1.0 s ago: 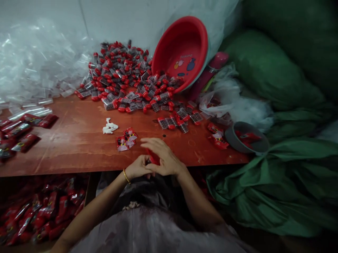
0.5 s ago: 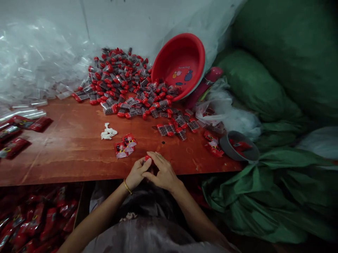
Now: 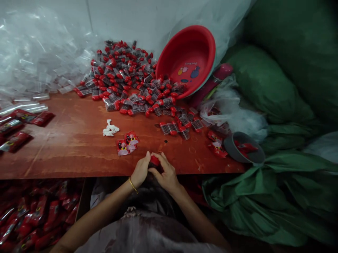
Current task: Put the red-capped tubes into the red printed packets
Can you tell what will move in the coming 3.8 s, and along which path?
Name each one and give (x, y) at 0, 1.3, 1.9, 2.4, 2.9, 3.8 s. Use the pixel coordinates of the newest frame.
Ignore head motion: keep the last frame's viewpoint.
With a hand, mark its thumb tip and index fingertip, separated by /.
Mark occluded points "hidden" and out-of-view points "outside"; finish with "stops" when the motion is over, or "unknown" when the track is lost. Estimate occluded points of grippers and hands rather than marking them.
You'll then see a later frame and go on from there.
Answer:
red-capped tube: (154, 161) (168, 145) (168, 145) (172, 144) (168, 143) (165, 160)
red printed packet: (132, 141) (135, 140) (141, 146) (148, 150) (158, 151) (163, 153)
left hand: (149, 152)/(157, 164) (135, 143)/(135, 136) (142, 147)/(140, 148) (149, 149)/(144, 153) (159, 151)/(155, 154) (163, 153)/(160, 156)
right hand: (148, 168)/(151, 153) (139, 142)/(137, 140) (146, 148)/(144, 153) (163, 145)/(176, 135) (166, 149)/(170, 135) (158, 162)/(157, 154)

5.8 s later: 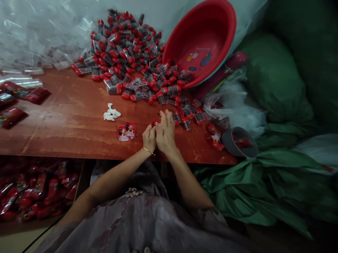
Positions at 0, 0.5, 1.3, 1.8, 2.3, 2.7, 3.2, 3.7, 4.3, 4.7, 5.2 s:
red-capped tube: hidden hidden (164, 140) (157, 141) (154, 142) (159, 138) (159, 135) (157, 137) (144, 142) (160, 134) (163, 133)
red printed packet: hidden (152, 124) (146, 133) (146, 134) (143, 136) (114, 137) (106, 131) (107, 132) (139, 129) (137, 131) (140, 138)
right hand: (157, 125)/(159, 112) (157, 140)/(157, 133) (169, 134)/(167, 132) (155, 137)/(155, 133) (152, 141)/(151, 139) (157, 139)/(155, 138) (154, 137)/(155, 137) (150, 139)/(152, 138) (147, 144)/(145, 141) (159, 135)/(159, 132) (148, 141)/(147, 144)

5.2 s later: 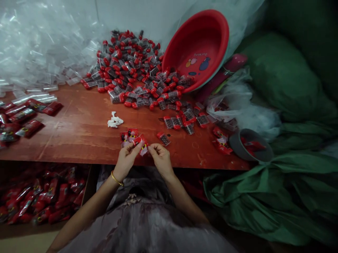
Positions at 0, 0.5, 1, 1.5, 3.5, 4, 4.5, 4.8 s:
red-capped tube: (163, 138) (163, 138) (156, 146) (150, 158) (139, 145) (101, 147) hidden hidden
red printed packet: (140, 144) (135, 145) (134, 145) (134, 145) (132, 139) (95, 145) hidden hidden
red-capped tube: (168, 122) (168, 122) (168, 122) (168, 122) (168, 122) (168, 122) (151, 134) (152, 135)
left hand: (143, 145)/(144, 145) (138, 142)/(137, 144) (135, 140)/(135, 143) (138, 142)/(137, 143) (142, 140)/(143, 141) (103, 146)/(105, 148) (70, 157)/(63, 147) (135, 138)/(136, 132)
right hand: (148, 147)/(148, 150) (160, 141)/(161, 140) (156, 150)/(154, 149) (149, 163)/(151, 162) (145, 150)/(142, 148) (147, 134)/(150, 131) (149, 141)/(152, 131) (152, 139)/(153, 133)

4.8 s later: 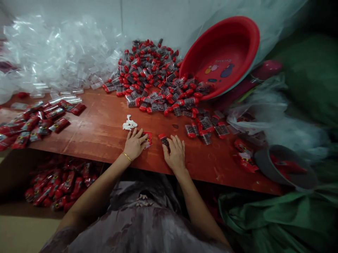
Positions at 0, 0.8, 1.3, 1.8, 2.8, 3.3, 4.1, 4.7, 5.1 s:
red-capped tube: (165, 141) hidden hidden (165, 140) (168, 155) (163, 152) (157, 146) hidden hidden
red printed packet: (145, 141) (148, 142) (146, 140) (152, 141) (147, 140) (150, 139) (151, 138) hidden hidden
red-capped tube: (190, 131) (190, 131) (190, 131) (190, 131) (190, 131) (190, 131) (190, 131) (188, 129) (182, 133)
red printed packet: (148, 137) (158, 136) (162, 130) hidden hidden hidden hidden (137, 142) (137, 142)
left hand: (148, 142)/(149, 136) (151, 140)/(150, 136) (148, 138)/(146, 138) (153, 140)/(152, 139) (149, 139)/(147, 142) (156, 145)/(154, 145) (157, 143)/(154, 148) unknown
right hand: (165, 145)/(166, 139) (157, 140)/(157, 150) (163, 133)/(161, 143) (159, 142)/(156, 148) (168, 156)/(168, 154) (163, 154)/(163, 152) (157, 153)/(155, 149) (181, 134)/(185, 126) (155, 145)/(157, 137)

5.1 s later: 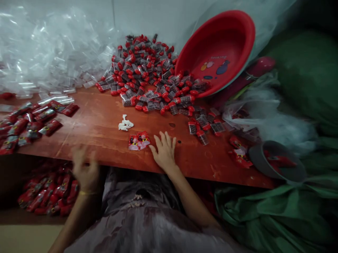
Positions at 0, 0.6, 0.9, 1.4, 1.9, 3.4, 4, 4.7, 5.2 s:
red-capped tube: (178, 132) (167, 140) (167, 140) (167, 141) (170, 150) (171, 153) (186, 159) (192, 154) (185, 151)
red printed packet: (143, 140) (150, 137) (149, 137) (152, 140) (153, 141) (161, 140) (177, 143) (180, 142) (180, 146)
left hand: (96, 152)/(97, 144) (145, 139)/(147, 134) (151, 139)/(149, 137) (152, 136)/(148, 140) (153, 138)/(147, 143) (172, 147)/(167, 148) (193, 153)/(184, 154) (198, 150)/(190, 150) (198, 156)/(192, 155)
right hand: (152, 145)/(154, 137) (150, 141)/(152, 134) (155, 139)/(153, 145) (169, 140)/(161, 135) (171, 154)/(167, 143) (167, 153)/(170, 147) (180, 159)/(184, 154) (185, 158)/(190, 149) (185, 156)/(189, 157)

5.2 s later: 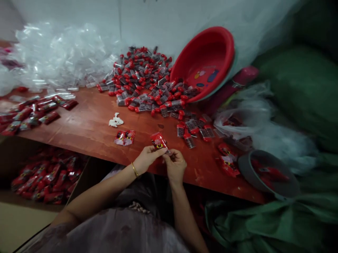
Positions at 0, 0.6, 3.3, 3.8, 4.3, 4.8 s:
red-capped tube: (162, 146) (142, 153) hidden hidden hidden hidden
red printed packet: (159, 142) (146, 149) hidden (83, 124) stops
bunch of red-capped tubes: (154, 103) (154, 103) (145, 95) (153, 113) stops
left hand: (169, 149)/(167, 150) (140, 156)/(148, 159) (134, 85)/(129, 85) (152, 98)/(150, 97) (129, 139)/(133, 132) (128, 136)/(129, 127)
right hand: (163, 152)/(167, 154) (148, 162)/(150, 154) (157, 91)/(169, 82) (164, 111)/(170, 101) (149, 135)/(149, 125) (130, 133)/(129, 127)

